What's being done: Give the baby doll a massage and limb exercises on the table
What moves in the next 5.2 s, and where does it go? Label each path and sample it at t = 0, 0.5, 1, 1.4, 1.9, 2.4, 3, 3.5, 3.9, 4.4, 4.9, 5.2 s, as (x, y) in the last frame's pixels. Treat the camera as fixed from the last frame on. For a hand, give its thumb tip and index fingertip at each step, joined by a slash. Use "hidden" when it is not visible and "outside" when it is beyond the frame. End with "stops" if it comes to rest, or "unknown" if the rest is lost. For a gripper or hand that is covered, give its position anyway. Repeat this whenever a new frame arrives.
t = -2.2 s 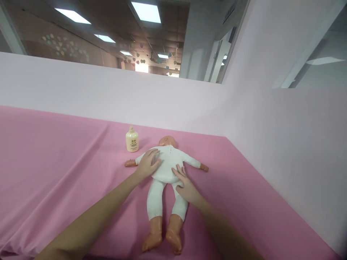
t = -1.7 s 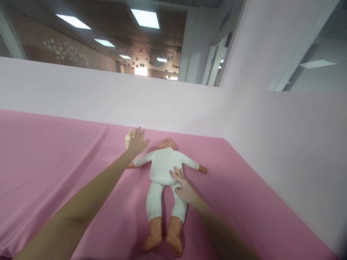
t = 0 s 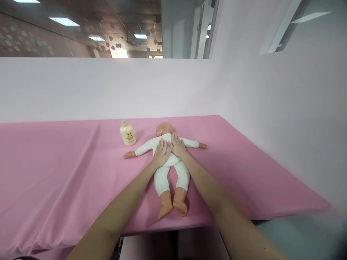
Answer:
left hand: (170, 149)/(166, 140) (164, 145)/(160, 137) (168, 148)/(167, 140) (166, 144)/(160, 138) (163, 142)/(157, 141) (152, 144)/(147, 144) (175, 152)/(176, 142) (185, 162)/(182, 146) (183, 163)/(182, 150) (164, 144)/(164, 137) (164, 144)/(163, 137) (162, 143)/(160, 138)
right hand: (168, 142)/(172, 134) (167, 150)/(170, 142) (160, 146)/(155, 143) (164, 141)/(167, 133) (174, 141)/(177, 136) (184, 142)/(185, 139) (164, 144)/(160, 140) (168, 143)/(163, 143) (171, 143)/(168, 138) (167, 147)/(172, 140) (164, 149)/(167, 139) (172, 144)/(175, 136)

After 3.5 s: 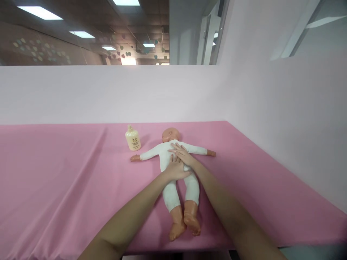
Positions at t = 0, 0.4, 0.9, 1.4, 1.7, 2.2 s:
left hand: (191, 171)/(188, 154) (189, 173)/(188, 158) (169, 151)/(169, 143) (169, 150)/(168, 143) (167, 150)/(165, 144) (154, 149)/(152, 150)
right hand: (174, 150)/(168, 149) (176, 150)/(173, 144) (172, 154)/(177, 147) (169, 156)/(172, 146) (178, 150)/(181, 143) (192, 147)/(193, 149)

